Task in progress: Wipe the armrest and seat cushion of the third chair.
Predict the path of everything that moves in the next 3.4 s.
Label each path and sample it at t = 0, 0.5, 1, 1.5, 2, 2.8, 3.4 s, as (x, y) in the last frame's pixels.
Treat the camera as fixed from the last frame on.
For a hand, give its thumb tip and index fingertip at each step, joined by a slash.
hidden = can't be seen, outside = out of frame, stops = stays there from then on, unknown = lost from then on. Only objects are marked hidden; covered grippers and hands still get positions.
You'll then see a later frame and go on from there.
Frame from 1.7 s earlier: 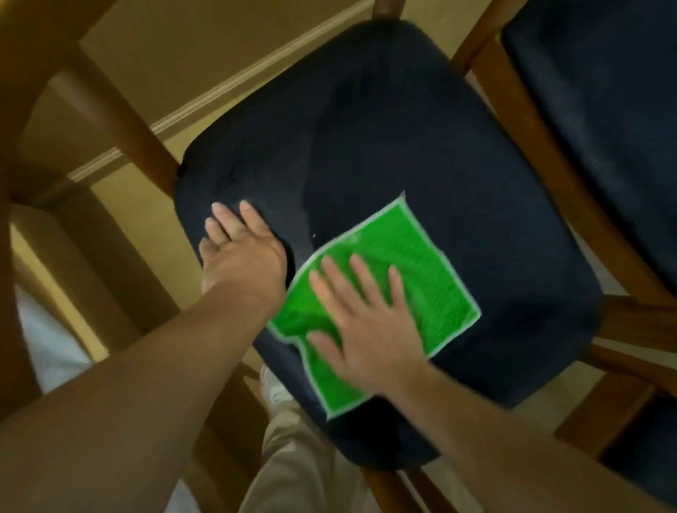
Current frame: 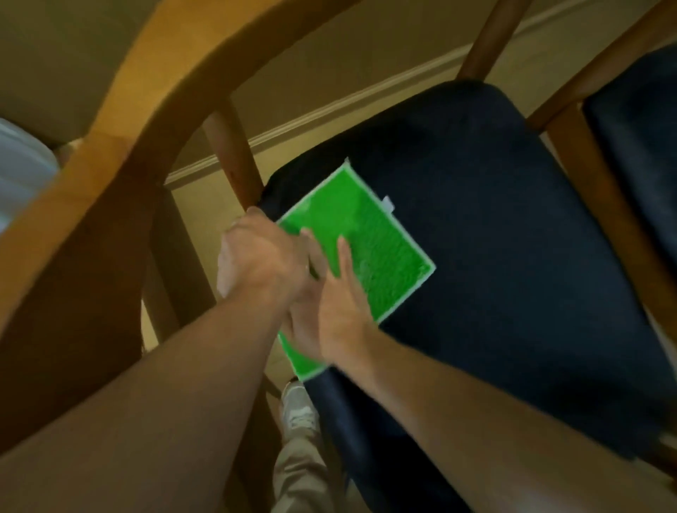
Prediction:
green cleaning cloth with white trim: (341, 259) (344, 276) (348, 290) (436, 244) (408, 382) (532, 326) (538, 278)
left hand: (278, 228)/(266, 227) (326, 243)/(302, 226) (306, 219)/(299, 218) (329, 240)/(316, 238) (382, 269)/(352, 238) (405, 318)/(383, 235) (402, 326)/(372, 232)

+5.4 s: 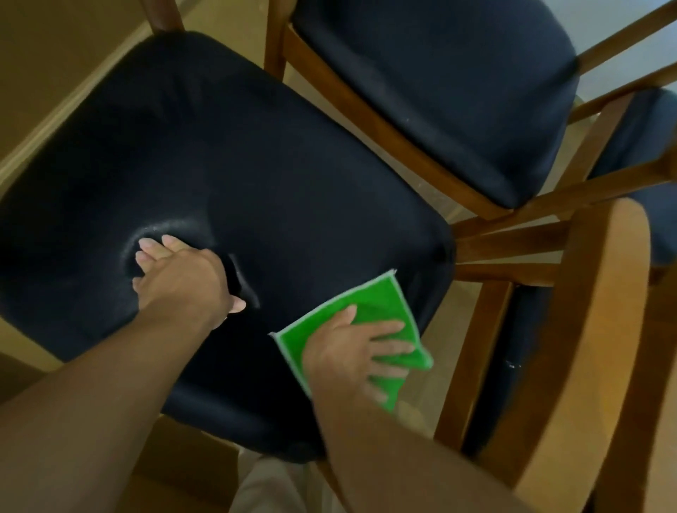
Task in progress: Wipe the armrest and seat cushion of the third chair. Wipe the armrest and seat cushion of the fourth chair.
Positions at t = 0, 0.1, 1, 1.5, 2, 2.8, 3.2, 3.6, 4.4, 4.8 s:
green cleaning cloth with white trim: hidden (383, 296) (290, 131) (216, 122) (404, 218) (477, 283) outside outside outside outside
left hand: (242, 305)/(157, 237) (240, 306)/(155, 238) (239, 306)/(158, 238) (238, 309)/(156, 239) (240, 302)/(153, 235) (485, 278)/(464, 284) outside outside outside/(670, 336) outside/(669, 336)

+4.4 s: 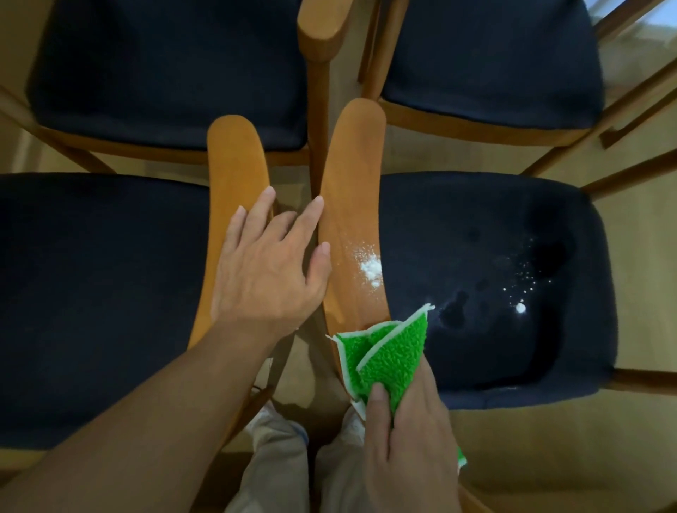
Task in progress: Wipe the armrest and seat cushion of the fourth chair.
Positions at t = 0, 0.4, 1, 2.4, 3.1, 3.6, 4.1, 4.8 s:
green cleaning cloth with white trim: (386, 362) (411, 361) (381, 359) (364, 288) (363, 302) (359, 118) (360, 292) (341, 149)
left hand: (323, 240)/(310, 195) (322, 239)/(310, 195) (322, 240)/(309, 192) (312, 231)/(308, 194) (305, 247)/(307, 214) (317, 238)/(311, 220) (321, 246)/(308, 221) (316, 248)/(309, 228)
right hand: (376, 378)/(394, 328) (449, 333)/(420, 302) (374, 359)/(409, 317) (353, 314)/(359, 266) (355, 333)/(355, 285) (346, 130)/(364, 93) (349, 318)/(351, 274) (340, 171)/(334, 138)

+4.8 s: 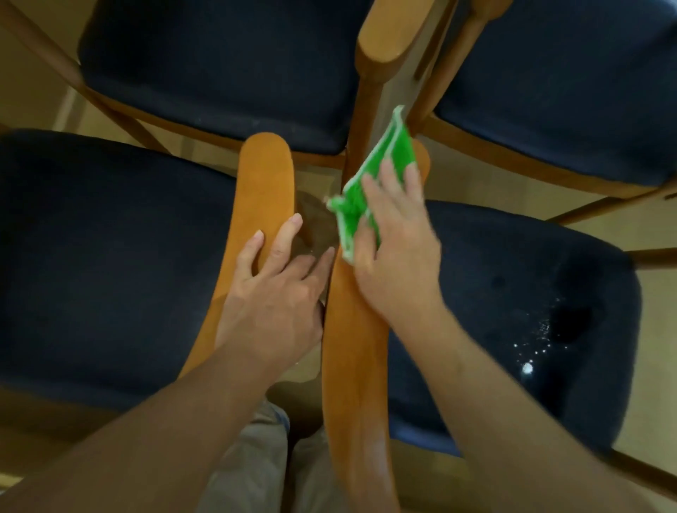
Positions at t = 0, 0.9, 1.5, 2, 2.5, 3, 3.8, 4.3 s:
green cleaning cloth with white trim: (376, 190) (376, 193) (376, 281) (353, 251) (358, 364) (375, 261) (375, 271) (366, 373)
left hand: (328, 290)/(326, 260) (325, 289)/(326, 251) (328, 293)/(329, 264) (330, 298)/(330, 258) (326, 293)/(330, 239) (334, 296)/(324, 253) (335, 290)/(333, 238) (334, 288)/(332, 236)
right hand: (370, 215)/(371, 176) (360, 215)/(381, 169) (408, 238)/(390, 232) (349, 236)/(406, 202) (350, 357)/(410, 305) (350, 250)/(396, 226) (352, 257)/(406, 233) (352, 360)/(368, 345)

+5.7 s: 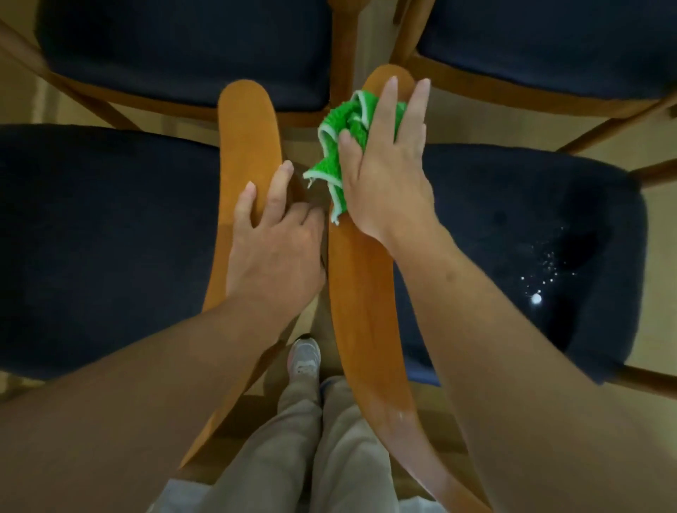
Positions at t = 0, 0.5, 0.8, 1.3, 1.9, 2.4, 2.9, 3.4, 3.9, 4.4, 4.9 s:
green cleaning cloth with white trim: (354, 146) (390, 392) (374, 331) (429, 462) outside (401, 434) (409, 443) (404, 344) (512, 496) outside outside
left hand: (317, 245)/(313, 225) (312, 228)/(318, 198) (354, 261)/(339, 205) (457, 351)/(470, 306) (500, 435)/(507, 424) (422, 374)/(421, 317) (402, 438)/(418, 377) (409, 401)/(422, 378) outside outside (620, 512)/outside
right hand: (346, 134)/(396, 82) (369, 393)/(410, 344) (356, 330)/(400, 286) (412, 474)/(440, 433) (473, 499)/(492, 511) (391, 441)/(416, 410) (392, 457)/(425, 402) (348, 388)/(401, 320) outside/(508, 475) outside outside

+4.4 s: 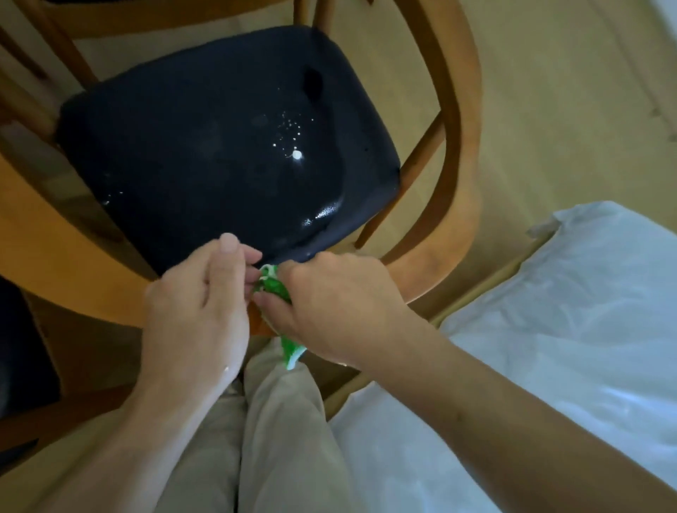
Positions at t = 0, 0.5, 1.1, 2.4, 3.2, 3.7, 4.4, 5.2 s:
green cleaning cloth with white trim: (284, 307) (355, 275) (427, 222) (456, 178) (443, 230) (451, 177) (451, 120) (459, 60)
left hand: (220, 240)/(265, 256) (280, 203)/(321, 212) (351, 204)/(369, 240) (419, 213)/(424, 248) (410, 219)/(416, 251) (410, 219)/(415, 248) (457, 163)/(442, 180) (441, 91)/(450, 115)
right hand: (248, 283)/(291, 289) (312, 257)/(359, 278) (424, 213)/(404, 231) (460, 170)/(459, 186) (448, 202)/(434, 238) (432, 172)/(463, 186) (440, 100)/(463, 128) (436, 50)/(453, 78)

